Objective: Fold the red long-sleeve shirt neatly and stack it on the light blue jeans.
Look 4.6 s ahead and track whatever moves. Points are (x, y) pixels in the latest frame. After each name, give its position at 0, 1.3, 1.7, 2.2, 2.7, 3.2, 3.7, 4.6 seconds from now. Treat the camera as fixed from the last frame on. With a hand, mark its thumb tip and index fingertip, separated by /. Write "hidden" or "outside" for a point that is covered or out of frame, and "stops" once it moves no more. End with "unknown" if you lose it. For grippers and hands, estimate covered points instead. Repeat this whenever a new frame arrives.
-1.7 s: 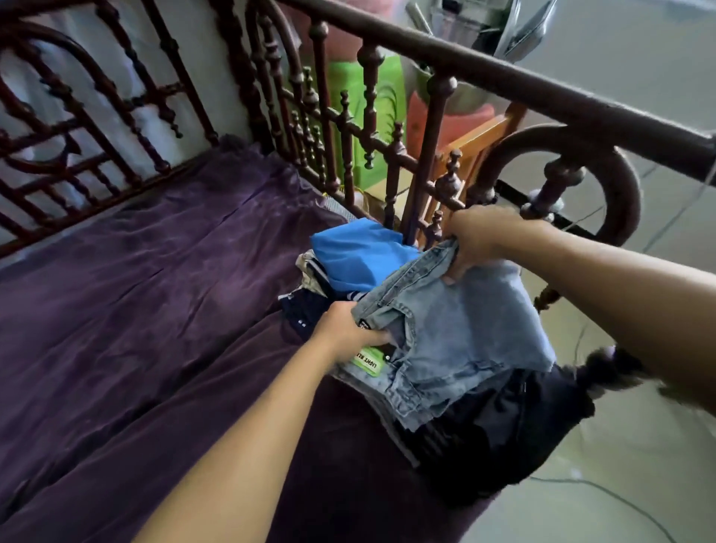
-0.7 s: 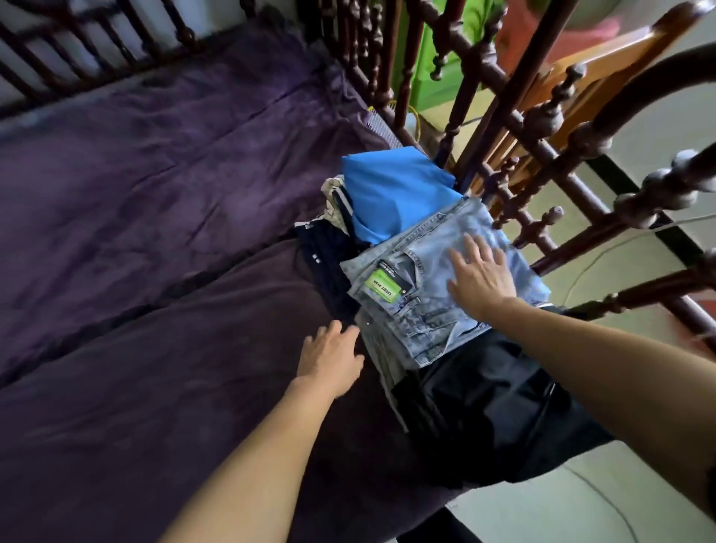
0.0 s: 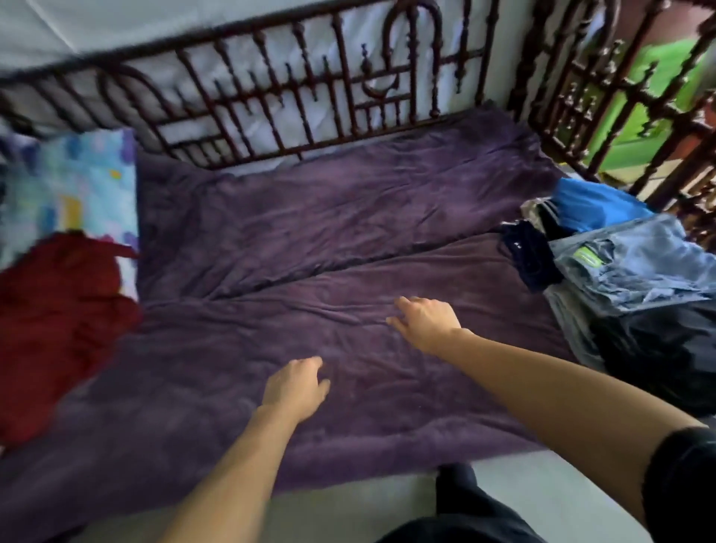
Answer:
red long-sleeve shirt dress: (56, 325) (56, 325) (46, 331) (81, 386) (109, 399) (132, 349) (108, 314) (239, 332)
left hand: (329, 375)/(322, 361) outside outside (42, 399)/(52, 393) outside outside outside (125, 218)/(119, 231)
right hand: (387, 315)/(400, 308) (48, 366)/(67, 352) (3, 398)/(16, 375) (121, 386)/(124, 390) (102, 434)/(140, 405) (155, 336)/(135, 329) (21, 320)/(95, 323) (313, 275)/(306, 274)

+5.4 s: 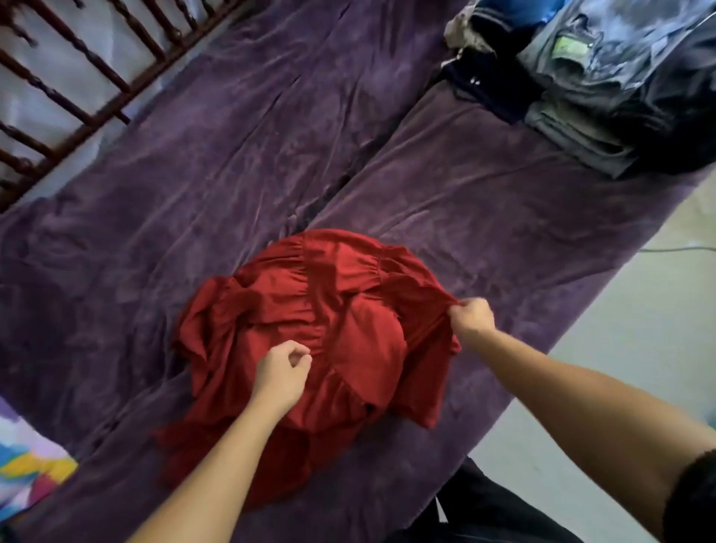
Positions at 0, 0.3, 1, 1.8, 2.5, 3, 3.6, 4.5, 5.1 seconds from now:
red long-sleeve shirt dress: (313, 341) (346, 302) (370, 259) (356, 262) (413, 241) (394, 255) (351, 271) (367, 251) (386, 267)
left hand: (307, 359)/(310, 356) (359, 326)/(360, 325) (347, 279)/(340, 276) (408, 242)/(395, 246) (377, 136)/(354, 134) (316, 343)/(306, 335) (202, 343)/(209, 342) (295, 382)/(284, 383) (338, 292)/(356, 251)
right hand: (452, 315)/(448, 319) (514, 173)/(503, 167) (505, 154)/(500, 150) (471, 180)/(479, 177) (562, 198)/(567, 187) (387, 304)/(382, 281) (294, 236)/(283, 236) (329, 233)/(336, 232) (387, 320)/(399, 289)

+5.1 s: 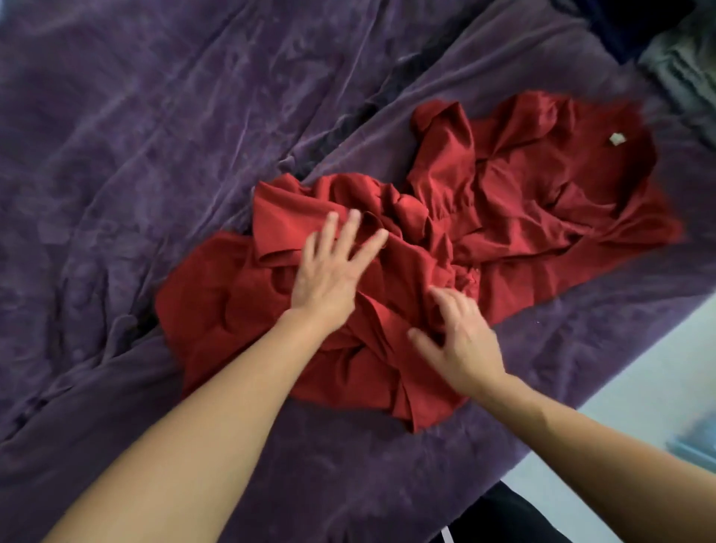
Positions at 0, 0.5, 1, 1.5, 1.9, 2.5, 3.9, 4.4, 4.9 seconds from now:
red long-sleeve shirt dress: (420, 257) (416, 264) (327, 320) (359, 287) (384, 267) (371, 223) (404, 372) (490, 289) (520, 183)
left hand: (347, 281)/(380, 228) (91, 371)/(103, 364) outside (238, 355)/(243, 335) (350, 278)/(359, 265) (372, 363)/(355, 316) (409, 378)/(402, 352) (469, 162)/(466, 156) (527, 17)/outside
right hand: (410, 331)/(432, 288) (322, 380)/(334, 372) (255, 486)/(253, 441) (296, 492)/(314, 488) (484, 322)/(484, 308) (419, 275)/(419, 241) (619, 321)/(627, 318) (669, 211)/(665, 223) (706, 195)/outside

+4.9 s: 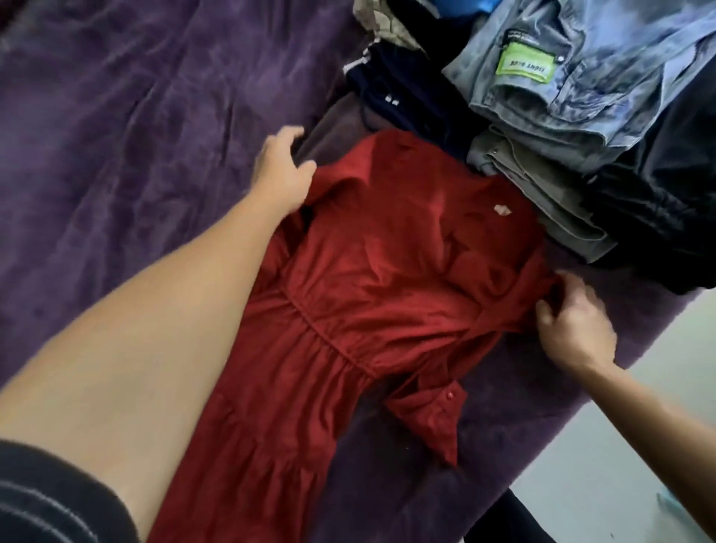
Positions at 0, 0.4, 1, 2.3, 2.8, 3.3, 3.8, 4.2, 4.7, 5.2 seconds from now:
red long-sleeve shirt dress: (341, 325) (276, 348) (199, 403) (198, 431) (240, 437) (241, 447) (219, 418) (238, 408) (245, 422) (282, 405)
left hand: (312, 166)/(301, 135) (107, 435)/(91, 420) outside outside outside outside (95, 507)/(82, 480) (88, 416)/(68, 372) outside/(118, 532) (244, 471)/(239, 457)
right hand: (541, 307)/(556, 276) (301, 347)/(299, 339) (171, 285)/(174, 263) (255, 463)/(248, 442) outside/(284, 504) outside/(300, 534) (200, 489)/(186, 453) (147, 362)/(132, 324) (253, 473)/(243, 451) (386, 399)/(368, 388)

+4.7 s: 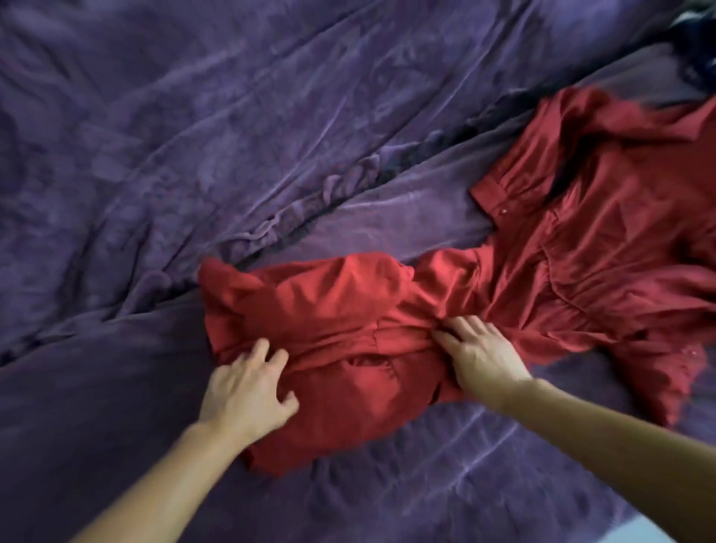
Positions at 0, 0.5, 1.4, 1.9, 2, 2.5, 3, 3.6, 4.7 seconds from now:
red long-sleeve shirt dress: (487, 297) (543, 293) (619, 255) (562, 254) (557, 264) (519, 264) (516, 282) (534, 290) (481, 317)
left hand: (295, 392)/(282, 360) (474, 344)/(469, 329) (498, 246)/(472, 254) (551, 244)/(528, 254) (532, 237)/(524, 253) (501, 205)/(481, 175) (434, 285)/(421, 266) (550, 300)/(537, 265) (492, 306)/(475, 288)
right hand: (453, 357)/(436, 334) (671, 326)/(643, 311) outside (681, 218)/(667, 190) (675, 214)/(663, 188) (600, 113)/(624, 64) outside/(687, 191) outside (631, 260)/(624, 248)

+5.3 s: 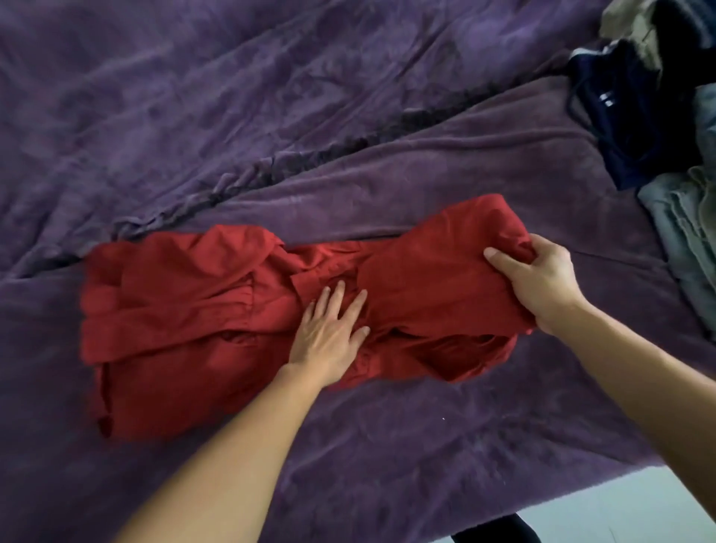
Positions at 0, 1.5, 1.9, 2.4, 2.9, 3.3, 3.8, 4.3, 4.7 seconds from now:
red long-sleeve shirt dress: (308, 313) (156, 321) (89, 335) (163, 327) (128, 355) (125, 421) outside outside outside
left hand: (366, 324)/(362, 286) (60, 296)/(66, 276) outside (158, 306)/(173, 272) (144, 319)/(224, 273) (93, 376)/(130, 350) (526, 492)/(519, 461) outside outside
right hand: (482, 249)/(493, 252) (199, 290)/(252, 257) (44, 383)/(47, 350) (155, 374)/(199, 343) (145, 368)/(201, 358) (129, 455)/(172, 439) outside outside outside

